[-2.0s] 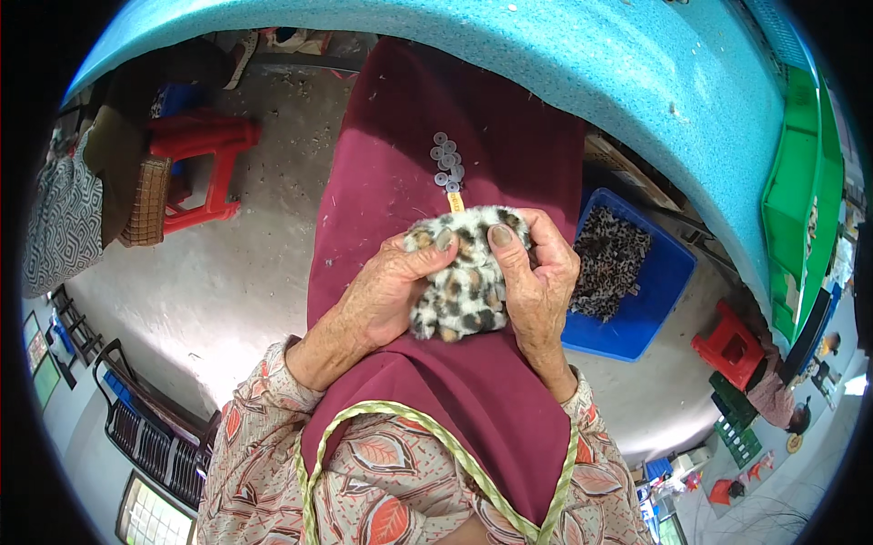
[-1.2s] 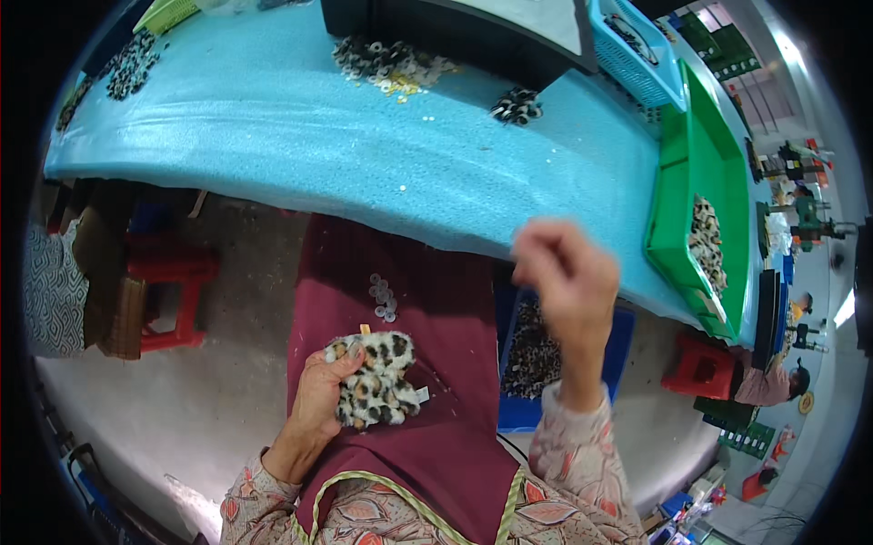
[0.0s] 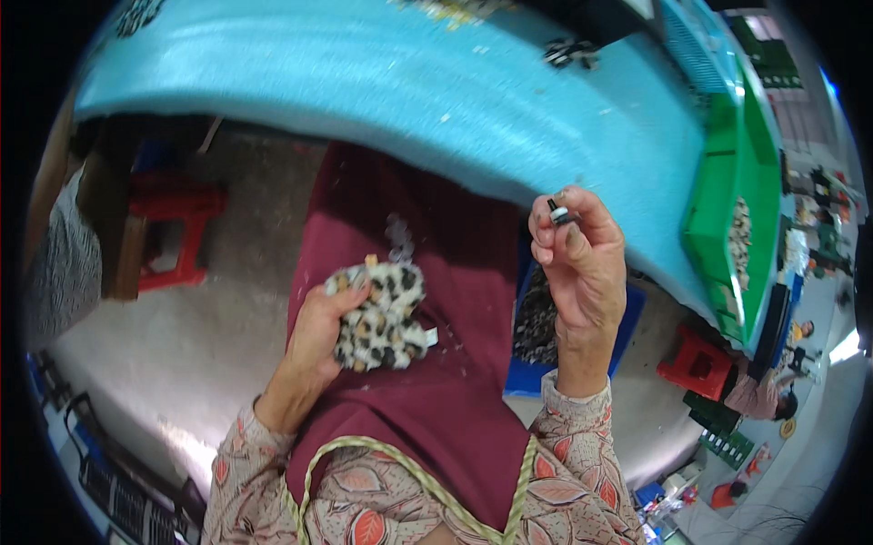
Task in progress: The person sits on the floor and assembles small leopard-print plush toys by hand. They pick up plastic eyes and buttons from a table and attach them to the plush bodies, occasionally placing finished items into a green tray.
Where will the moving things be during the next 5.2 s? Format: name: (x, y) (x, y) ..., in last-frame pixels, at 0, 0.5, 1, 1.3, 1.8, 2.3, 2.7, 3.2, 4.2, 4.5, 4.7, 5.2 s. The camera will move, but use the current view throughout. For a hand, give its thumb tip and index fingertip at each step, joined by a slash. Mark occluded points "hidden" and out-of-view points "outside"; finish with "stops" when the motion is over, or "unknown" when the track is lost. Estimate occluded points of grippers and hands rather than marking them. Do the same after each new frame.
leopard-print plush toy: (379, 317) (387, 326) (384, 330) (386, 333) (390, 349) (400, 374) (381, 399) (369, 401) (367, 357) (370, 357) (375, 359) (389, 354)
plastic toy eye: (558, 214) (418, 318) (409, 324) (406, 323) hidden hidden hidden hidden hidden (385, 346) (398, 347) (406, 320)
left hand: (368, 285)/(384, 277) (379, 290)/(394, 290) (378, 294)/(390, 299) (387, 299)/(395, 304) (403, 366)/(399, 330) (395, 382)/(399, 352) (375, 413)/(376, 395) (355, 442)/(364, 427) (365, 348)/(347, 345) (380, 348)/(372, 339) (379, 350)/(381, 341) (379, 328)/(394, 331)
right hand: (578, 227)/(558, 195) (424, 323)/(419, 305) (413, 328)/(410, 311) (412, 331)/(408, 313) (412, 348)/(411, 343) (423, 360)/(412, 340) (408, 416)/(403, 407) (412, 438)/(395, 433) (404, 362)/(402, 343) (390, 355)/(385, 331) (399, 357)/(394, 336) (405, 330)/(405, 309)

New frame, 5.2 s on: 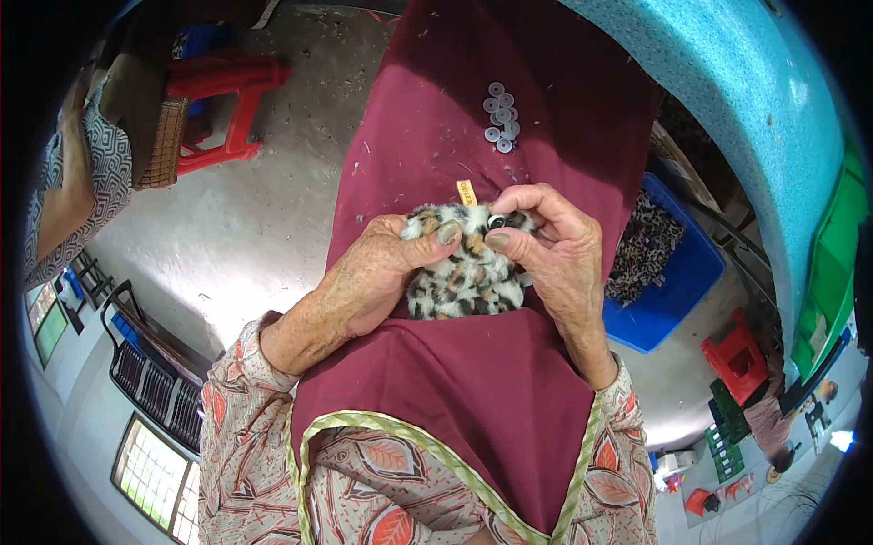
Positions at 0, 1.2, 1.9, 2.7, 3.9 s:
leopard-print plush toy: (464, 263) (467, 259) (468, 262) (473, 292) (450, 350)
plastic toy eye: (496, 222) (502, 257) (490, 260) hidden hidden
left hand: (457, 227)/(475, 233) (460, 222)/(481, 225) (468, 230)/(484, 229) (489, 313)/(496, 275) (434, 332)/(444, 323)
right hand: (492, 235)/(498, 207) (502, 272)/(502, 236) (500, 262)/(513, 234) (499, 285)/(522, 265) (469, 383)/(471, 370)

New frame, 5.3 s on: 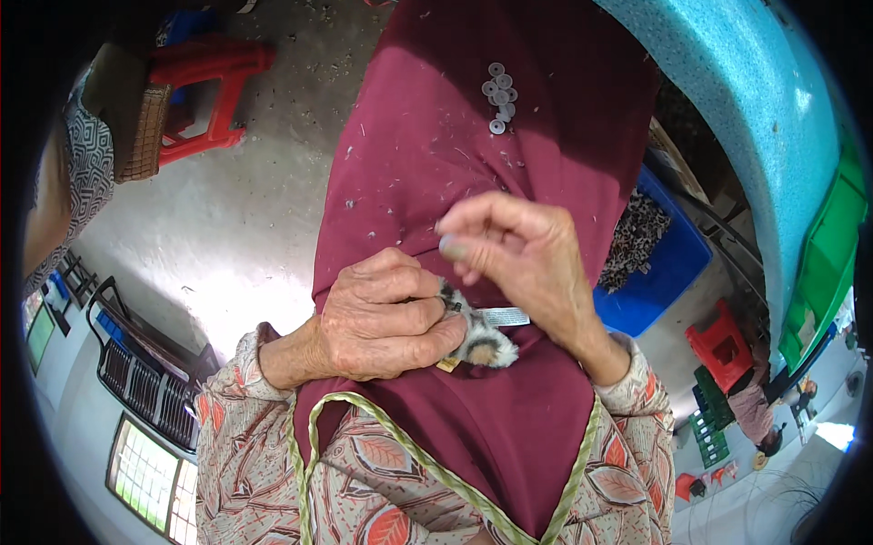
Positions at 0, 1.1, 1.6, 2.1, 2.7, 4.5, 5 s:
leopard-print plush toy: (472, 332) (446, 322) (449, 308) (457, 319) (454, 311) (456, 264) (466, 262)
plastic toy eye: hidden hidden hidden hidden hidden (456, 261) (479, 250)
translucent plastic washer: (447, 245) (455, 296) hidden hidden hidden hidden hidden
left hand: (439, 338)/(459, 324) (448, 314)/(456, 276) (443, 313)/(456, 271) (455, 329)/(452, 292) (456, 327)/(449, 287) (472, 296)/(477, 239) (476, 289)/(480, 252)
right hand: (450, 241)/(448, 225) (470, 300)/(463, 286) (478, 313)/(483, 271) (453, 336)/(479, 291) (451, 341)/(477, 289) (481, 221)/(482, 193) (498, 272)/(497, 236)

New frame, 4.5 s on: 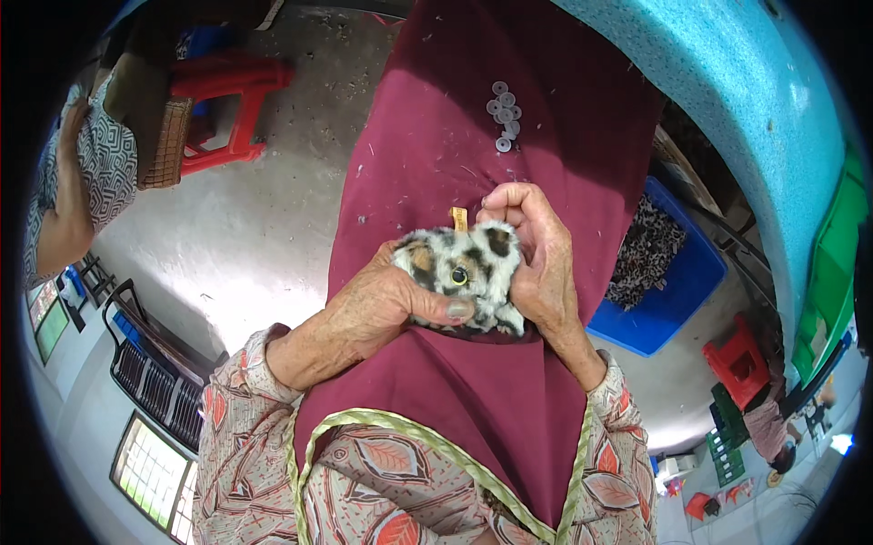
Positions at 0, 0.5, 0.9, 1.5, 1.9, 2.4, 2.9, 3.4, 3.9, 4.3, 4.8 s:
leopard-print plush toy: (460, 278) (468, 276) (470, 294) (473, 277) (472, 276) (468, 264) (472, 268) (469, 262) (469, 247) stops
plastic toy eye: (460, 275) (480, 264) (479, 265) (478, 266) (471, 263) (463, 248) (466, 252) (463, 231) (461, 221) stops
left hand: (473, 309)/(480, 255) (478, 302)/(483, 267) (479, 324)/(491, 287) (477, 308)/(494, 253) (480, 289)/(491, 252) (482, 267)/(488, 233) (479, 267)/(491, 234) (474, 259)/(493, 226) (471, 241)/(488, 220) stops
right hand: (485, 237)/(485, 210) (498, 285)/(495, 250) (496, 300)/(490, 275) (519, 248)/(505, 227) (505, 246)/(499, 238) (535, 229)/(509, 241) (519, 242)/(517, 259) (517, 242)/(525, 250) unknown

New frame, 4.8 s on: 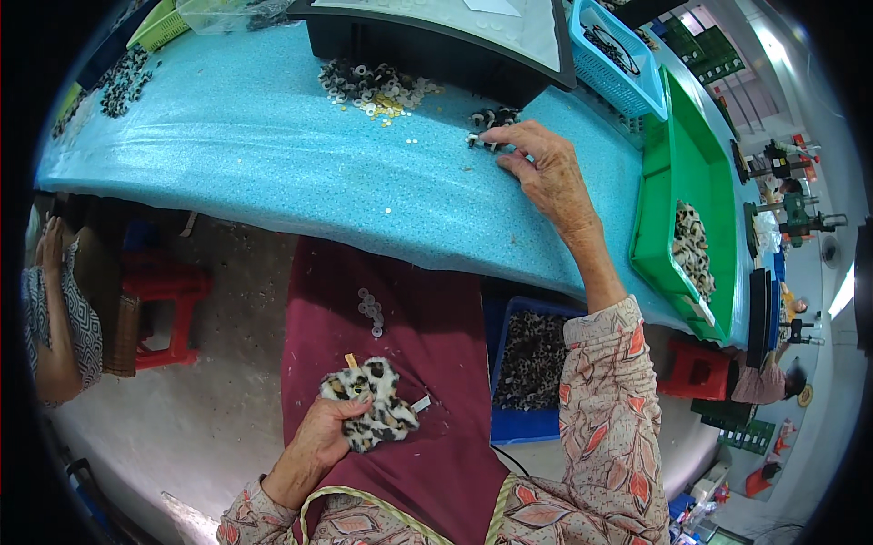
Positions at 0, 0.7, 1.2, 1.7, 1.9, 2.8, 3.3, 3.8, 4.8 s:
leopard-print plush toy: (370, 403) (354, 396) (359, 398) (365, 398) (369, 401) (368, 428) (357, 463) (364, 460) (357, 468)
plastic toy eye: (360, 387) (344, 384) (356, 389) (373, 402) (377, 410) hidden hidden hidden hidden
plastic toy eye: (491, 146) (394, 379) (384, 393) (388, 400) (389, 408) hidden hidden hidden hidden
translucent plastic washer: (377, 331) (377, 331) (377, 331) (377, 331) (377, 331) (377, 331) (377, 331) (377, 331) (351, 431)
left hand: (366, 399)/(375, 382) (357, 387)/(360, 373) (366, 394)/(365, 375) (388, 414)/(373, 389) (393, 420)/(377, 390) (375, 429)/(366, 408) (362, 479)/(350, 457) (376, 460)/(376, 443) (367, 469)/(361, 450)
right hand: (501, 159)/(488, 140) (401, 382)/(395, 365) (392, 393)/(386, 382) (397, 397)/(393, 390) (399, 401)/(395, 398) (388, 425)/(384, 406) (381, 481)/(372, 466) (393, 383)/(391, 375) (360, 430)/(350, 422)

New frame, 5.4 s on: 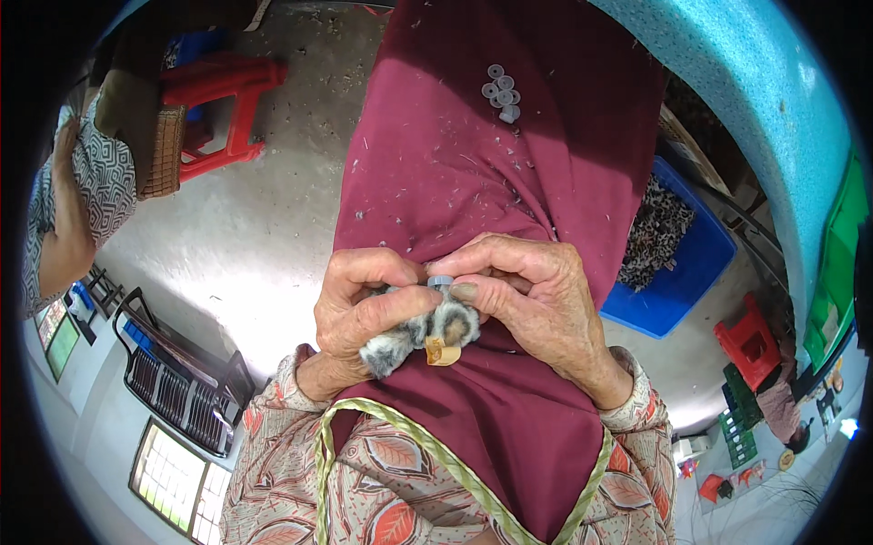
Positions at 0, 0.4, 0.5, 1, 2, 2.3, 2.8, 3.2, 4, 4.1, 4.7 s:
leopard-print plush toy: (423, 330) (427, 311) (436, 305) (442, 280) (467, 270) (470, 273) (479, 286) (477, 269) (467, 281) (468, 281) (474, 260)
plastic toy eye: hidden hidden hidden hidden (469, 250) (472, 262) (490, 272) hidden hidden hidden hidden
plastic toy eye: hidden hidden hidden hidden (480, 256) (496, 260) (515, 269) (488, 247) (496, 266) hidden hidden
left hand: (438, 322)/(436, 299) (436, 287)/(439, 252) (444, 282)/(448, 248) (445, 268)/(444, 239) (458, 250)/(470, 235) (461, 248)/(477, 230) (457, 270)/(474, 250) (444, 228)/(471, 225) (455, 225)/(483, 229) (460, 227)/(486, 231) (464, 224)/(479, 214)
right hand: (456, 287)/(441, 273) (462, 281)/(456, 269) (464, 276)/(463, 266) (458, 295)/(468, 269) (515, 225)/(503, 206) (499, 234)/(489, 224) (511, 235)/(489, 232) (520, 254)/(518, 223) (513, 276)/(492, 254) (517, 278)/(499, 258) (507, 235)/(516, 220)

